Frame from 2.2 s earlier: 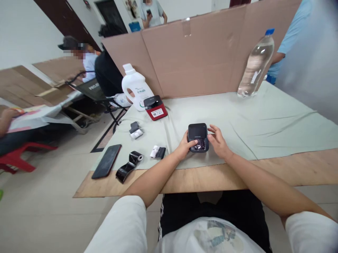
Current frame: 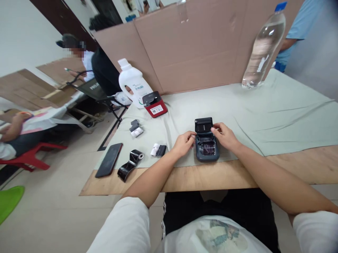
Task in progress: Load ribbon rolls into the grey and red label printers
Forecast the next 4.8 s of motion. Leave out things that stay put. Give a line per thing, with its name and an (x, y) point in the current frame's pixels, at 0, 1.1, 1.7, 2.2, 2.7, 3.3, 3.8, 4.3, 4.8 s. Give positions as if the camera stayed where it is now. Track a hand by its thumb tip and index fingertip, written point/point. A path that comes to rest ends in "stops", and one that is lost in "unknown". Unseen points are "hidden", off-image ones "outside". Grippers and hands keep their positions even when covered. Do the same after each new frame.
black ribbon roll: (206, 145) (204, 146) (206, 145) (206, 145) (201, 146) (158, 145) (142, 163) stops
white roll with black strip: (158, 150) (158, 150) (158, 150) (158, 150) (158, 150) (158, 150) (158, 150) (204, 140) (205, 141)
left hand: (195, 137)/(197, 135) (197, 138)/(198, 136) (197, 138)/(198, 135) (197, 137)/(198, 135) (202, 143)/(200, 132) (166, 134)/(164, 133) (152, 148)/(150, 145) (204, 146)/(204, 136) (206, 138)/(205, 137)
right hand: (211, 127)/(212, 127) (203, 138)/(203, 138) (203, 141)/(201, 137) (205, 140)/(201, 136) (206, 141)/(201, 134) (203, 145)/(200, 137) (204, 144)/(201, 142) (207, 140)/(204, 130) (209, 142)/(207, 142)

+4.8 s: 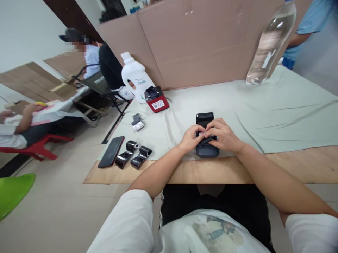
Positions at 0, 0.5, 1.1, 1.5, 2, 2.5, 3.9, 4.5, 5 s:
grey label printer: (207, 141) (207, 141) (206, 141) (207, 142) (206, 142) (205, 142) (261, 96) stops
left hand: (206, 133)/(204, 132) (200, 129)/(201, 130) (189, 120)/(194, 116) (205, 134)/(202, 126) (206, 139)/(204, 124) (205, 138)/(202, 126) (203, 131)/(200, 132) (206, 141)/(205, 137) (156, 85)/(152, 90)
right hand: (208, 137)/(206, 138) (208, 138)/(205, 139) (207, 145)/(207, 146) (210, 132)/(210, 133) (207, 134)/(210, 129) (206, 136)/(207, 127) (270, 83)/(266, 91) (223, 113)/(221, 114) (222, 115)/(220, 115)

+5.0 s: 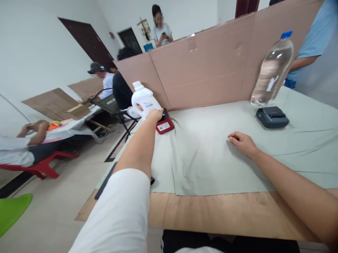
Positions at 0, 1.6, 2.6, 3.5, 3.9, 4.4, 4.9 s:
red label printer: (164, 123) (206, 153) (210, 153) stops
black ribbon roll with crinkled tail: hidden (216, 171) (216, 171) (216, 171) (225, 164) (222, 165) (151, 170)
right hand: (231, 139)/(228, 138) (223, 161)/(217, 135) (216, 172)/(216, 161) (234, 158)/(225, 142) (227, 140)/(223, 142) (228, 139)/(225, 142) (225, 140)/(223, 142)

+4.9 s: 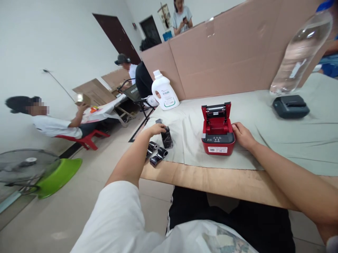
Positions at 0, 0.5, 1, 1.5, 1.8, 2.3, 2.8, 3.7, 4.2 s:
white roll with black strip: (159, 122) (156, 126) (178, 119) (222, 133) (224, 135) (223, 137) (222, 141) (217, 138) (217, 138)
left hand: (166, 131)/(168, 129) (161, 134)/(162, 127) (172, 118)/(174, 113) (217, 132)/(219, 124) (218, 132)/(221, 126) (217, 132)/(221, 129) (216, 115)/(219, 113) (206, 138)/(209, 128) (206, 138)/(208, 130)
right hand: (231, 124)/(230, 128) (232, 124)/(230, 128) (232, 124)/(230, 127) (219, 147)/(219, 137) (222, 146)/(216, 146) (225, 143)/(216, 140) (224, 144)/(217, 138) (217, 146)/(221, 128) (218, 146)/(221, 128)

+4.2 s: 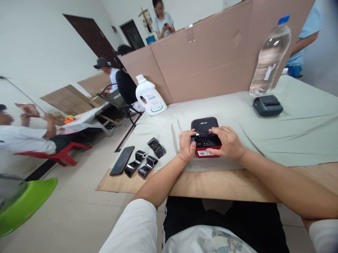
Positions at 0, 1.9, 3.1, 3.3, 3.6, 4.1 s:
grey label printer: (268, 105) (268, 105) (263, 106) (244, 111) (203, 136) (205, 141)
red label printer: (206, 138) hidden (158, 116) stops
right hand: (207, 150)/(208, 132) (209, 147)/(206, 140) (256, 112)/(266, 103) (245, 108)/(247, 105) (205, 145)/(206, 131) (209, 142)/(214, 125)

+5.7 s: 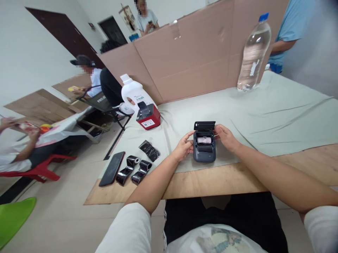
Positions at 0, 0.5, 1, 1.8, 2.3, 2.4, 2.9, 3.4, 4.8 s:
black ribbon roll: (141, 172) (141, 172) (141, 172) (141, 172) (141, 172) (141, 171) (141, 171) (197, 152) (202, 153)
white roll with black strip: (204, 141) (204, 141) (203, 142) (198, 143) (154, 169) (153, 168) (155, 171) stops
left hand: (196, 141)/(195, 132) (194, 143)/(196, 135) (193, 141)/(196, 136) (194, 146)/(195, 140) (144, 172)/(153, 163) (142, 174)/(153, 163) (144, 167)/(147, 162) (199, 152)/(198, 143) (205, 151)/(192, 125)
right hand: (214, 126)/(213, 133) (210, 128)/(211, 132) (204, 141)/(205, 133) (206, 143)/(201, 140) (204, 142)/(202, 143) (204, 142)/(203, 143) (204, 142)/(203, 143) (210, 132)/(209, 135) (212, 128)/(208, 130)

